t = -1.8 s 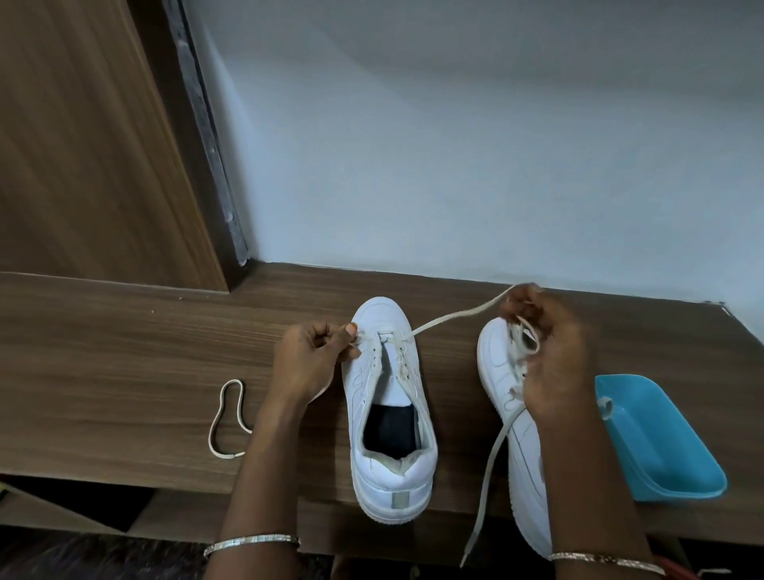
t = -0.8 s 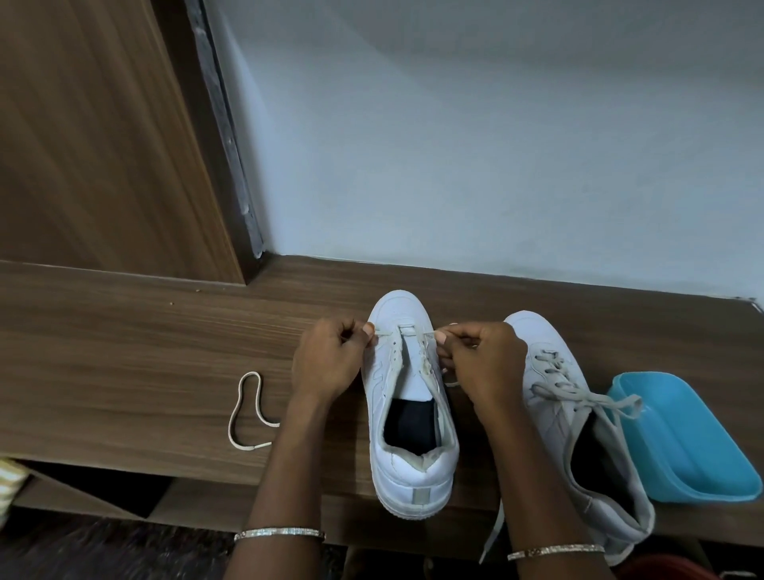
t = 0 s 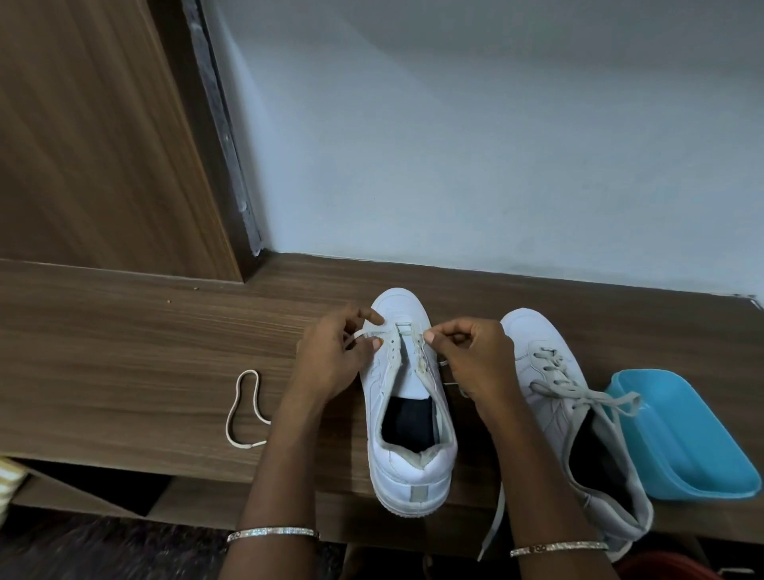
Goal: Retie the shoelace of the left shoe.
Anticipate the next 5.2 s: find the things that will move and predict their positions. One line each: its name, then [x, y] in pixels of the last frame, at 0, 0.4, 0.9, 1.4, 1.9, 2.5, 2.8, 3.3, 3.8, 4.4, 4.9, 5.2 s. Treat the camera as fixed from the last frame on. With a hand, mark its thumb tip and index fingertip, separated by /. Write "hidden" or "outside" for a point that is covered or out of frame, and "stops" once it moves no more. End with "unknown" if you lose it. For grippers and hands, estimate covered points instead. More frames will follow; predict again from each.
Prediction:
left hand: [383, 340]/[383, 324] [376, 326]/[375, 329] [356, 327]/[360, 327] [323, 285]/[330, 260] [330, 304]/[333, 307] [388, 302]/[388, 307] [347, 309]/[353, 322] [326, 331]/[334, 310] [363, 318]/[372, 334] [346, 294]/[352, 306] [334, 284]/[336, 292] [312, 296]/[326, 305]
right hand: [428, 331]/[427, 333] [439, 326]/[438, 335] [458, 314]/[453, 321] [566, 271]/[561, 254] [534, 285]/[519, 241] [461, 312]/[455, 295] [565, 280]/[559, 266] [594, 277]/[624, 241] [485, 306]/[486, 295] [473, 315]/[462, 309] [394, 359]/[413, 333] [438, 333]/[434, 316]

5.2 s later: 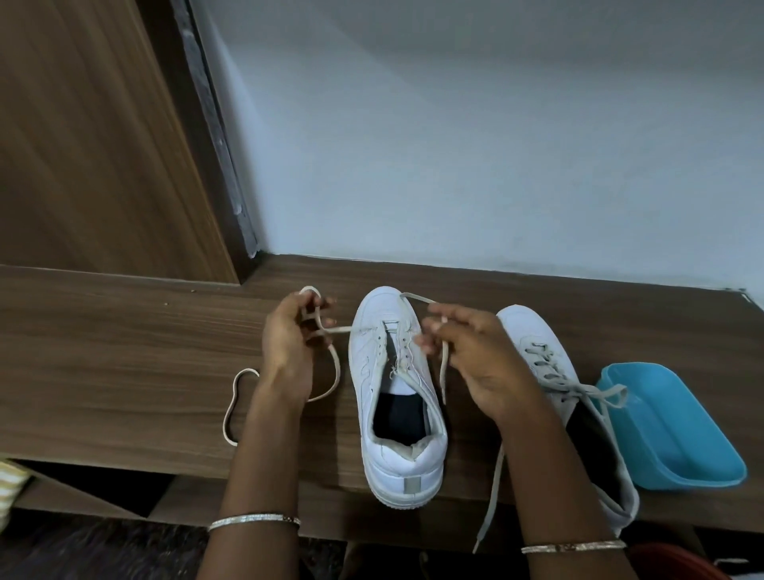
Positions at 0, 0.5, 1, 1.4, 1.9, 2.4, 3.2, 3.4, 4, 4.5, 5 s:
white shoelace: [389, 325] [397, 323] [396, 321] [396, 322] [392, 326] [389, 326] [389, 325] [388, 325] [383, 326] [372, 332] [375, 332]
left hand: [307, 296]/[320, 305] [413, 321]/[411, 323] [395, 308]/[395, 314] [390, 310]/[398, 311] [365, 325]/[364, 332] [373, 347]/[371, 341] [375, 345]/[373, 339] [370, 347]/[371, 336] [354, 334]/[355, 338] [305, 297]/[313, 307] [333, 298]/[336, 312]
right hand: [431, 331]/[428, 314] [437, 300]/[444, 277] [416, 303]/[428, 305] [391, 328]/[391, 328] [406, 326]/[411, 330] [396, 334]/[398, 340] [387, 331]/[391, 334] [389, 332]/[388, 336] [388, 337]/[387, 343] [399, 337]/[395, 342] [427, 333]/[425, 337]

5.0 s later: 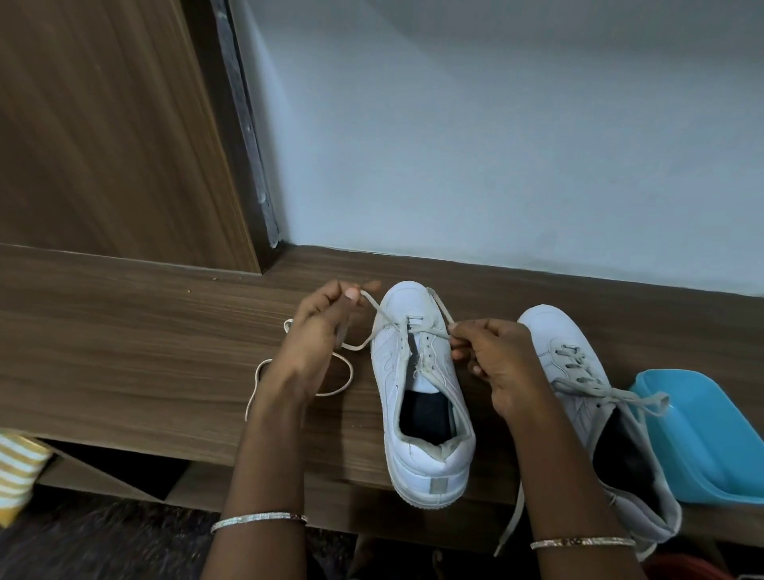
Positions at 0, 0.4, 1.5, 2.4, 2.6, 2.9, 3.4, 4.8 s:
white shoelace: [400, 326] [401, 326] [408, 325] [393, 330] [391, 329] [389, 330] [392, 334] [386, 342]
left hand: [359, 290]/[363, 305] [360, 294]/[352, 303] [392, 333]/[392, 333] [360, 314]/[367, 326] [347, 307]/[356, 319] [339, 297]/[344, 306] [395, 346]/[392, 329] [379, 349]/[373, 358]
right hand: [452, 329]/[450, 333] [449, 334]/[454, 336] [430, 321]/[435, 320] [416, 330]/[423, 312] [410, 339]/[423, 313] [414, 338]/[425, 318] stops

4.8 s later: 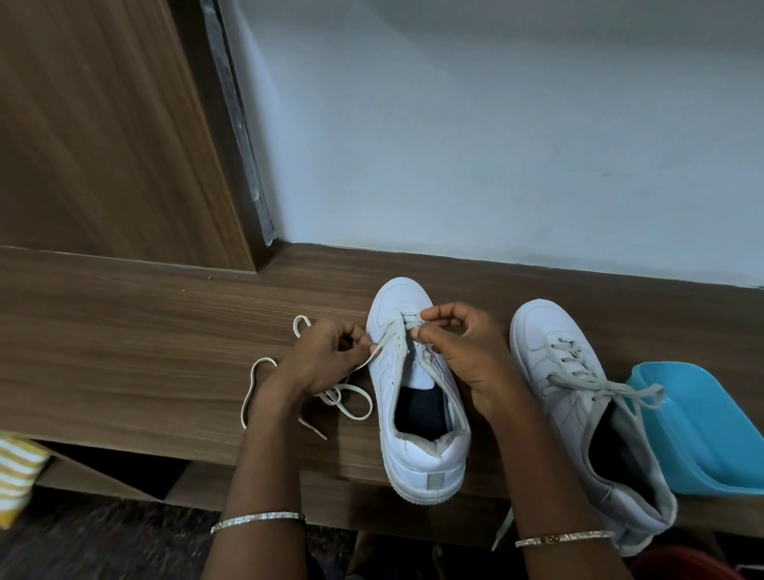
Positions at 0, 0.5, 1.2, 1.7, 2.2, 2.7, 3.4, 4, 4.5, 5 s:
white shoelace: [382, 338] [365, 330] [381, 327] [399, 319] [390, 335] [378, 321] [396, 328] [401, 326] [411, 326] [414, 325]
left hand: [375, 346]/[369, 354] [351, 279]/[378, 267] [344, 291]/[351, 290] [316, 314]/[321, 307] [405, 308]/[416, 296] [290, 285]/[298, 284] [400, 300]/[407, 296] [404, 315]/[413, 308] [415, 322]/[412, 326] [416, 326]/[414, 333]
right hand: [414, 333]/[420, 319] [369, 323]/[375, 320] [439, 273]/[436, 302] [561, 267]/[544, 253] [403, 294]/[407, 339] [467, 286]/[448, 298] [424, 304]/[429, 304] [417, 332]/[423, 331] [443, 333]/[434, 340] [441, 324]/[432, 334]

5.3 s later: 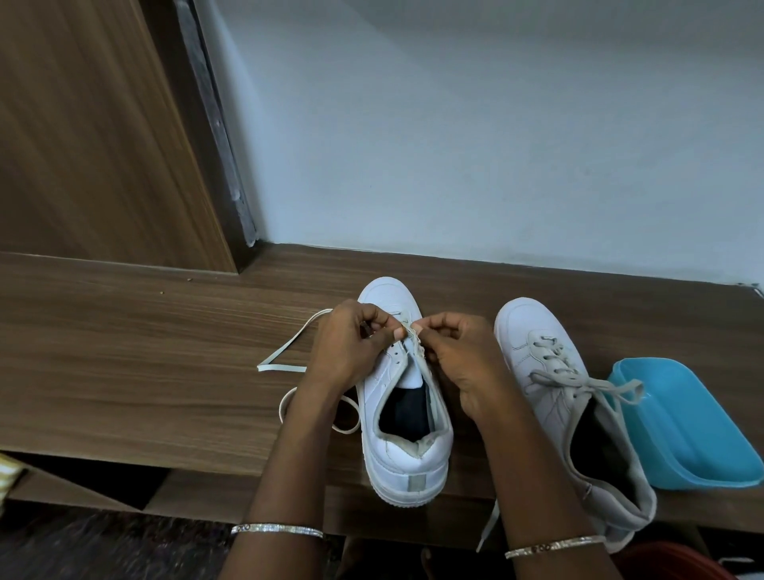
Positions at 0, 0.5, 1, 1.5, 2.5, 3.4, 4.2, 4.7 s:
left hand: [405, 330]/[401, 332] [400, 365]/[370, 290] [396, 364]/[366, 292] [398, 367]/[365, 297] [386, 355]/[367, 308] [375, 344]/[367, 353] [388, 328]/[379, 336] [379, 324]/[373, 333]
right hand: [414, 329]/[412, 330] [495, 292]/[492, 289] [417, 330]/[418, 331] [504, 280]/[504, 283] [473, 290]/[468, 304] [423, 328]/[426, 338] [447, 308]/[452, 314] [428, 333]/[435, 337]

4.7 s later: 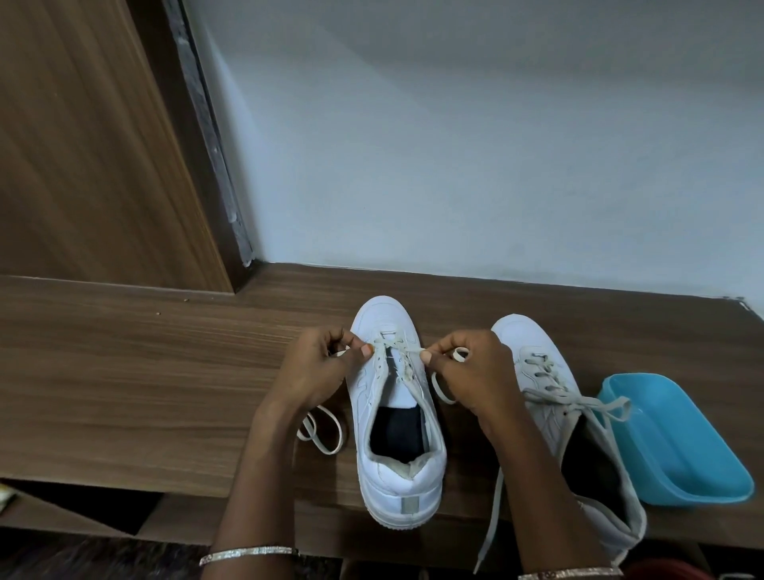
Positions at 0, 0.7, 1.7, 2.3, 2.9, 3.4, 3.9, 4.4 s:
white shoelace: [392, 344] [395, 345] [390, 345] [387, 349] [382, 349] [374, 350] [368, 358] [368, 354]
left hand: [373, 344]/[367, 352] [398, 360]/[379, 351] [381, 375]/[376, 364] [369, 376]/[376, 365] [364, 358]/[372, 356] [331, 333]/[336, 339] [298, 310]/[304, 317] [313, 302]/[314, 319]
right hand: [422, 352]/[428, 356] [441, 326]/[440, 302] [404, 336]/[408, 337] [400, 359]/[394, 358] [387, 359]/[385, 357] [383, 362]/[386, 349] [382, 362]/[391, 342] [386, 379]/[395, 342]

